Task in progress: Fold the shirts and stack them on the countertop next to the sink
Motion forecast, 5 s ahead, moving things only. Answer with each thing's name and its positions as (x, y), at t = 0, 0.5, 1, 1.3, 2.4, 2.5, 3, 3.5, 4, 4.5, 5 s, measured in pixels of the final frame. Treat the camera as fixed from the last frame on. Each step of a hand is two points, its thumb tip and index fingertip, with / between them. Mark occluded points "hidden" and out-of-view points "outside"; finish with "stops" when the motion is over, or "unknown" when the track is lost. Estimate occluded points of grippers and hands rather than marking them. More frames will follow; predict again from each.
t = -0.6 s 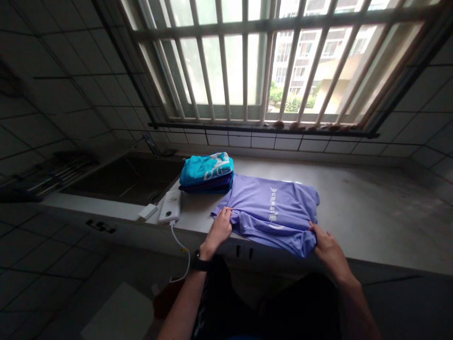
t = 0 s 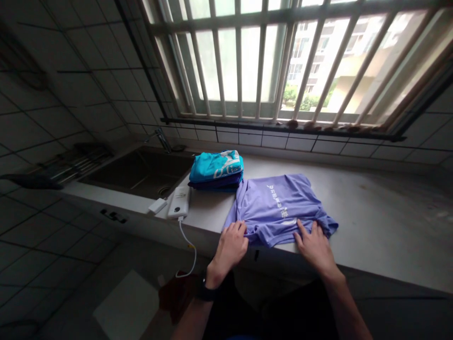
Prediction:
purple sleeveless shirt: (279, 210) (278, 203) (278, 208) (277, 208) (289, 208) (288, 205) (287, 205) (272, 210) (272, 215) (279, 208) (272, 210)
left hand: (242, 234)/(248, 227) (266, 244)/(264, 227) (254, 229)/(249, 213) (258, 246)/(251, 226) (244, 199)/(253, 191) (250, 188)/(252, 175) (261, 209)/(258, 199) (275, 240)/(263, 230) (240, 244)/(258, 230) (262, 198)/(262, 187) (265, 207)/(250, 192)
right hand: (298, 232)/(300, 220) (305, 207)/(298, 200) (268, 257)/(267, 231) (291, 252)/(276, 233) (325, 212)/(317, 196) (324, 198)/(324, 181) (286, 218)/(287, 207) (295, 210)/(279, 202) (295, 261)/(277, 238) (303, 208)/(305, 197) (280, 222)/(281, 213)

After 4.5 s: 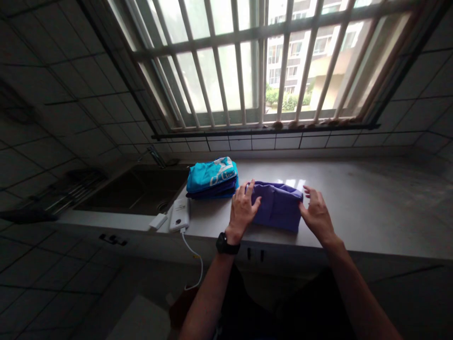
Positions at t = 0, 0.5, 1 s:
purple sleeveless shirt: (275, 206) (270, 209) (262, 194)
left hand: (258, 199)/(256, 188) (263, 207)/(247, 194) (253, 192)/(251, 182)
right hand: (298, 202)/(298, 191) (279, 219)/(279, 211) (280, 220)/(280, 209)

